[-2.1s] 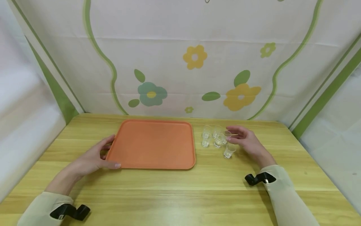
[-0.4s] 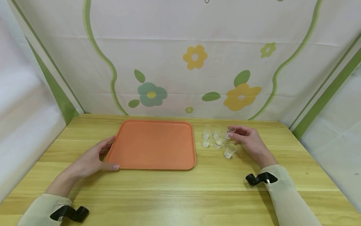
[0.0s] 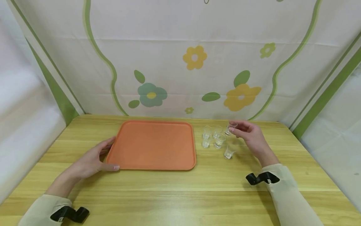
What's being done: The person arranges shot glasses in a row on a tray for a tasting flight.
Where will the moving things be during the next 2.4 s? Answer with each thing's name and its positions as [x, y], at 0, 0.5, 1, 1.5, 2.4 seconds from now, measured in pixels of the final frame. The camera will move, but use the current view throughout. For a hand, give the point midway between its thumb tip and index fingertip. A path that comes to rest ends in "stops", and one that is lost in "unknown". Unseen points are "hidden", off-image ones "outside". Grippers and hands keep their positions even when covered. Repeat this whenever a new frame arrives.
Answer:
clear shot glass: [231, 129] [228, 127] [218, 127] [200, 126] [173, 127]
right hand: [231, 126] [227, 124] [217, 125] [198, 124] [170, 125]

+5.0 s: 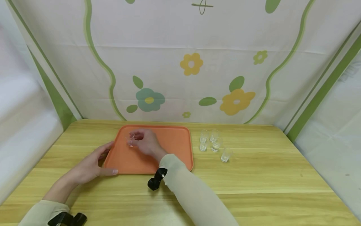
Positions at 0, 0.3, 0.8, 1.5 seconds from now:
right hand: [126, 140] [125, 140] [127, 138] [143, 128]

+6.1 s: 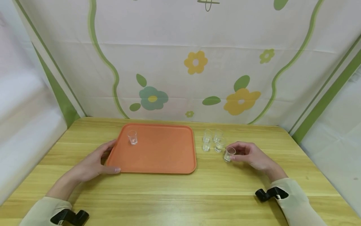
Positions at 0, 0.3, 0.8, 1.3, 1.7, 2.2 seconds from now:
clear shot glass: [229, 154] [229, 153] [228, 150] [226, 147] [220, 141] [212, 133]
right hand: [229, 154] [229, 152] [229, 149] [226, 145] [220, 140] [211, 132]

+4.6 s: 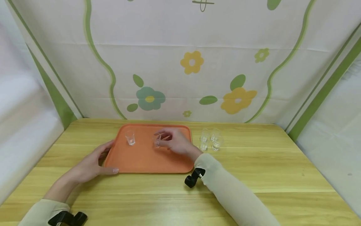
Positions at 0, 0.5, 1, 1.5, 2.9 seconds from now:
clear shot glass: [157, 141] [151, 140] [147, 140] [143, 140] [142, 139]
right hand: [153, 140] [146, 140] [142, 139] [139, 139] [151, 134]

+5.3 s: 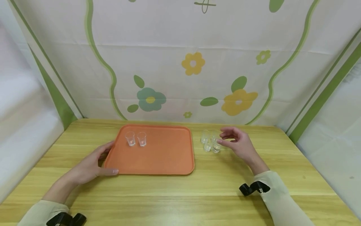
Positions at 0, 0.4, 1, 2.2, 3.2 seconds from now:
clear shot glass: [217, 146] [217, 146] [218, 146] [205, 135] [176, 140]
right hand: [220, 135] [220, 139] [218, 144] [203, 133] [173, 139]

